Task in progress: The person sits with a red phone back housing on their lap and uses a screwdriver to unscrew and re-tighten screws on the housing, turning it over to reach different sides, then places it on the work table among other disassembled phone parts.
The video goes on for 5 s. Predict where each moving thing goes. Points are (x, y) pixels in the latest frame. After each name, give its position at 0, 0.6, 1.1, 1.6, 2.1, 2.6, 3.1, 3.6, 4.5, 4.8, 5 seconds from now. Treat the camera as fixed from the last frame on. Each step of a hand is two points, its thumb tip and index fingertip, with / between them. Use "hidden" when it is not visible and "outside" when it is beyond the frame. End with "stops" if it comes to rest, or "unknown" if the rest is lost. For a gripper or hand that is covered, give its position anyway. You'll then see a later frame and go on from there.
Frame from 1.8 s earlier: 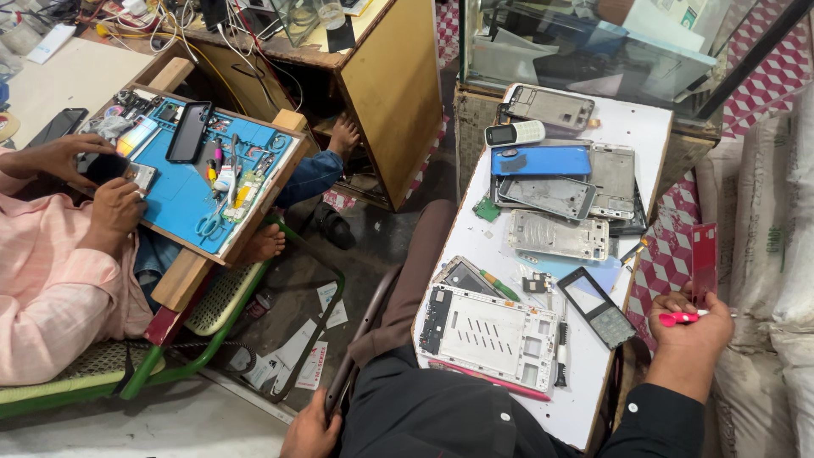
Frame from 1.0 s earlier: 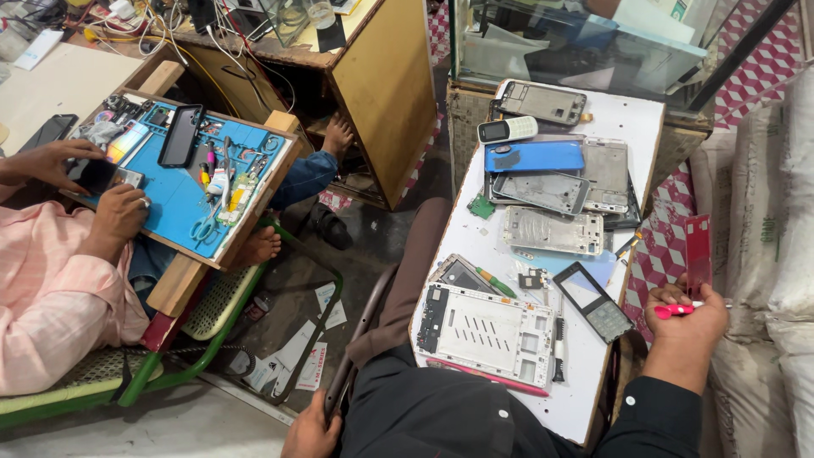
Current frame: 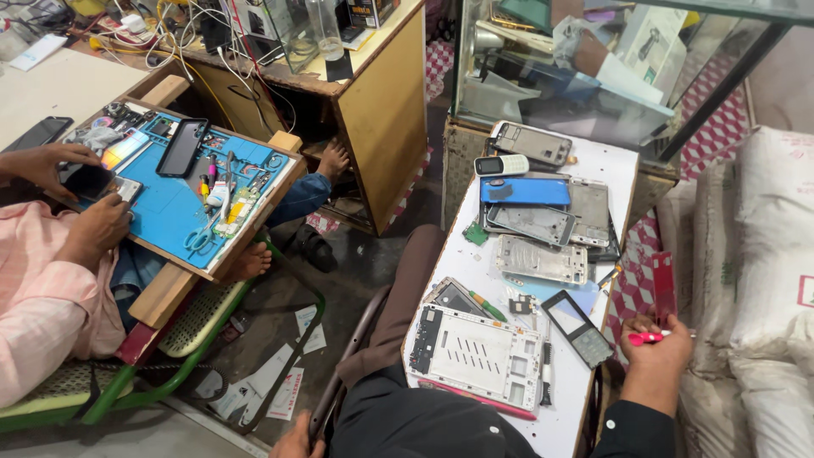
red phone back housing: (663, 288) (673, 299) (674, 302) (571, 314) (536, 326) (516, 315) (501, 303) (485, 288) stops
pink, white and blue toothbrush: (659, 336) (681, 344) (682, 341) (602, 353) (579, 340) (584, 328) (508, 334) (539, 326) (488, 319) (497, 313) (498, 317)
left hand: (329, 432)/(314, 393) (339, 402)/(326, 399) (482, 270)/(486, 271) (512, 304)/(533, 276) (481, 301)/(513, 287) (457, 295)/(498, 303) (442, 282)/(486, 285) (421, 279)/(468, 276) (424, 276)/(477, 271) (432, 272)/(478, 272) (440, 273)/(475, 271)
right hand: (676, 299)/(661, 295) (694, 316)/(686, 315) (698, 320)/(694, 314) (603, 340)/(600, 333) (561, 346)/(563, 342) (616, 357)/(629, 337) (505, 359)/(516, 350) (538, 358)/(555, 335) (505, 341)/(503, 323) (519, 342)/(506, 324) (517, 341)/(508, 327)

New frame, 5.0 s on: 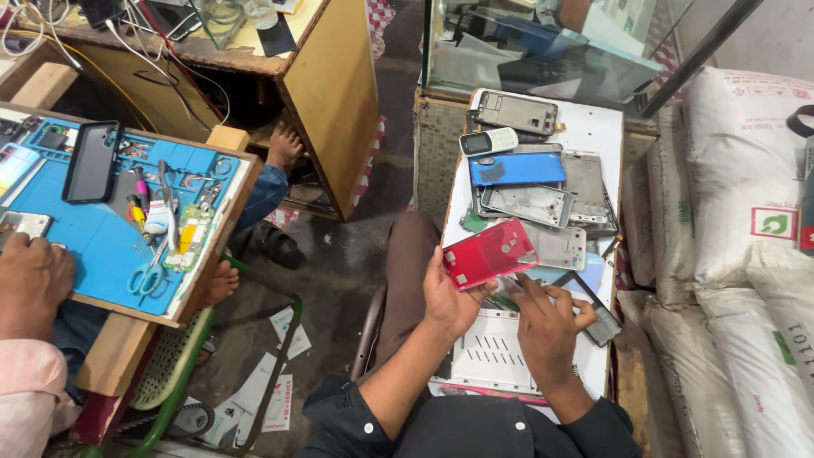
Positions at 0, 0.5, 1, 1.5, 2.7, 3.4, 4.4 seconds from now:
red phone back housing: (488, 253) (491, 262) (491, 266) (528, 303) (524, 299) (534, 293) (532, 290)
pink, white and blue toothbrush: (515, 288) (544, 315) stops
black and white screwdriver: (566, 333) (566, 333) (566, 333) (582, 332) (546, 299) (604, 301) (593, 307)
left hand: (435, 248)/(470, 240) (430, 253)/(478, 248) (424, 260)/(471, 240) (491, 294)/(519, 292) (492, 284)/(506, 284) (497, 287)/(512, 281) (504, 302)/(512, 290)
right hand: (524, 302)/(514, 290) (573, 311)/(575, 297) (570, 375)/(575, 347) (593, 383)/(585, 337) (526, 307)/(531, 294) (589, 310)/(603, 294) (563, 303)/(575, 302)

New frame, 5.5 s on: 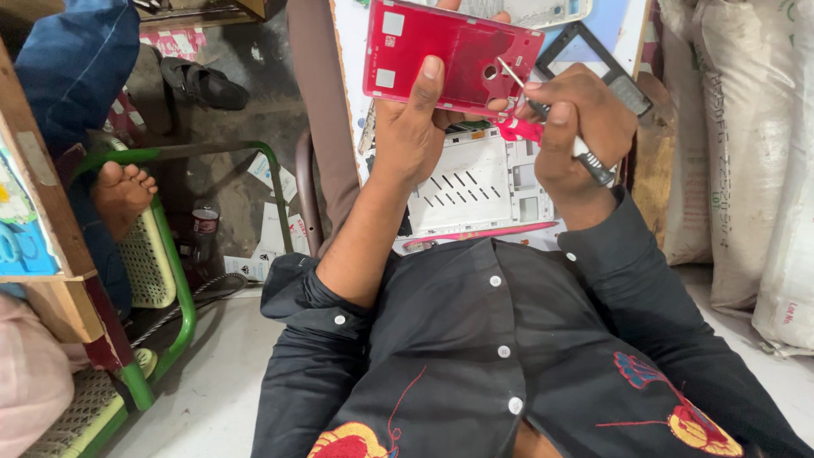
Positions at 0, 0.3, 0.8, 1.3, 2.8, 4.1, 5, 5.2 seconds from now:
black and white screwdriver: (560, 127) (546, 128) (574, 113) (571, 116) (571, 112) (524, 139) (542, 126) (548, 122)
left hand: (432, 60)/(447, 12) (433, 60)/(442, 9) (432, 69)/(446, 19) (432, 67)/(442, 19) (435, 74)/(447, 50) (429, 76)/(443, 39) (420, 65)/(427, 23) (420, 67)/(425, 26)
right hand: (565, 101)/(538, 88) (549, 105)/(529, 95) (575, 86)/(542, 77) (570, 85)/(536, 82) (570, 85)/(535, 71) (518, 125)/(498, 97) (538, 96)/(518, 79) (547, 92)/(526, 78)

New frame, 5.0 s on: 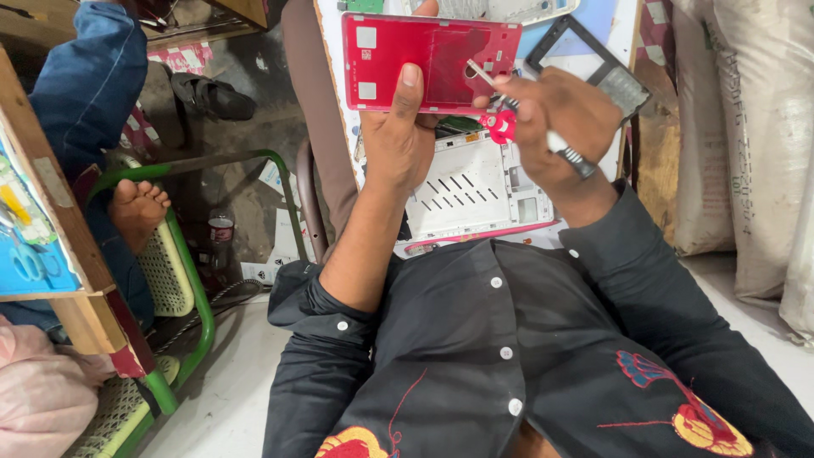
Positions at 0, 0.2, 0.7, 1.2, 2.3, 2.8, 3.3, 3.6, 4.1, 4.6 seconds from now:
red phone back housing: (430, 65) (430, 63) (432, 65) (427, 66) (414, 63) (405, 58) (413, 71) (411, 81) (409, 89) (409, 89)
black and white screwdriver: (535, 122) (542, 118) (548, 115) (564, 110) (552, 120) (527, 128) (524, 134) (524, 139) stops
left hand: (409, 69)/(416, 26) (410, 71)/(414, 29) (410, 70)/(415, 26) (402, 69)/(408, 25) (378, 67)/(403, 20) (425, 82)/(426, 55) (448, 93)/(449, 74) (454, 99)/(460, 87) (466, 103)/(463, 91) (467, 102)/(466, 93)
right hand: (529, 93)/(509, 76) (537, 88)/(518, 74) (535, 87)/(513, 79) (561, 82)/(534, 71) (546, 94)/(527, 82) (490, 115)/(506, 90) (493, 121)/(495, 88) (493, 119)/(491, 89) (494, 115)/(486, 95) (496, 122)/(490, 101)

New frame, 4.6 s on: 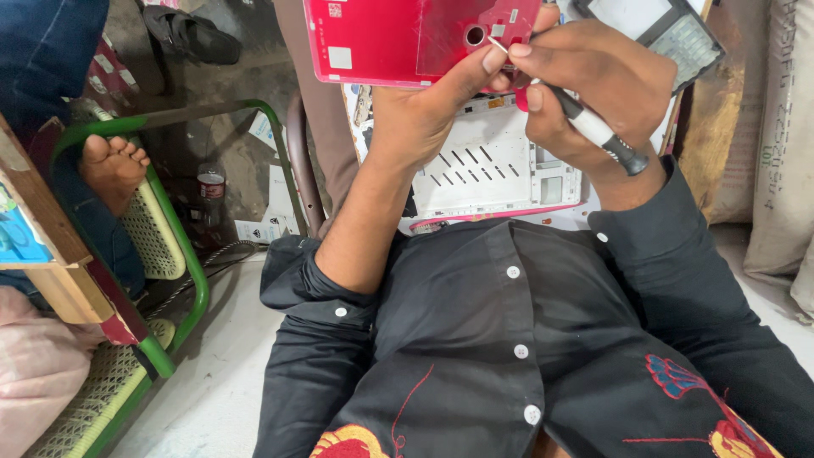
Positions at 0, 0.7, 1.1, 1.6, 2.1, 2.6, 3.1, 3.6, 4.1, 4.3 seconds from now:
red phone back housing: (421, 32) (423, 33) (424, 35) (423, 31) (420, 31) (416, 40) (417, 37) (391, 34) stops
black and white screwdriver: (568, 107) (569, 109) (570, 109) (572, 103) (566, 107) (563, 112) (567, 106) (616, 97) (579, 109) (583, 111)
left hand: (491, 52)/(490, 39) (493, 53)/(492, 33) (495, 46)/(496, 39) (435, 23)/(463, 16) (406, 17)/(446, 7) (413, 34)/(454, 40) (417, 32)/(448, 27) (378, 20)/(433, 15) (361, 16)/(445, 27) (347, 24)/(448, 28)
right hand: (530, 79)/(525, 52) (533, 73)/(526, 52) (540, 70)/(527, 51) (536, 78)/(537, 47) (534, 74)/(530, 52) (535, 74)/(531, 54) (538, 71)/(536, 49) (573, 69)/(567, 38) (529, 81)/(543, 69) (527, 84)/(542, 78)

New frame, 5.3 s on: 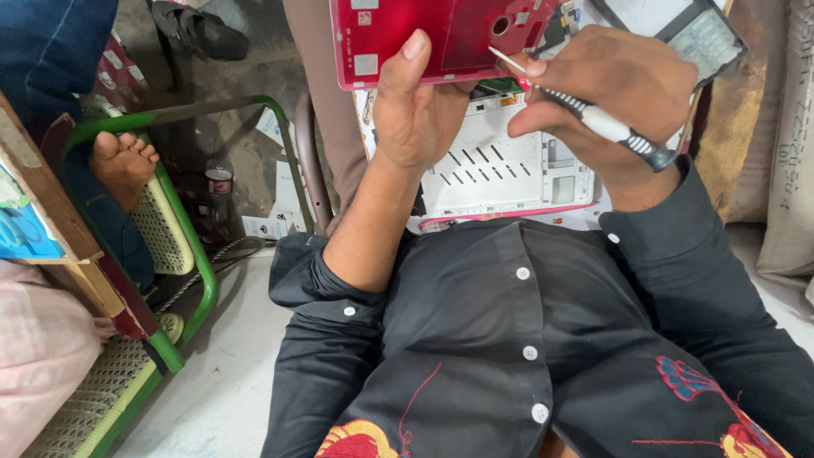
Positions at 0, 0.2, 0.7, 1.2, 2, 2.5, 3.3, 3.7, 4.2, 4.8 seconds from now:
red phone back housing: (443, 32) (450, 34) (444, 27) (431, 15) (442, 7) outside outside outside outside outside
black and white screwdriver: (585, 112) (579, 108) (600, 77) (603, 62) (609, 59) outside outside outside outside outside
left hand: (411, 38)/(473, 16) (415, 48)/(476, 26) (333, 95)/(464, 6) (314, 47)/outside (337, 28)/outside outside outside (518, 25)/outside (543, 27)/outside (551, 22)/outside
right hand: (504, 132)/(539, 74) (501, 119)/(534, 72) (565, 57)/(571, 23) (565, 33)/(601, 11) (590, 23)/(614, 7) outside outside outside outside outside

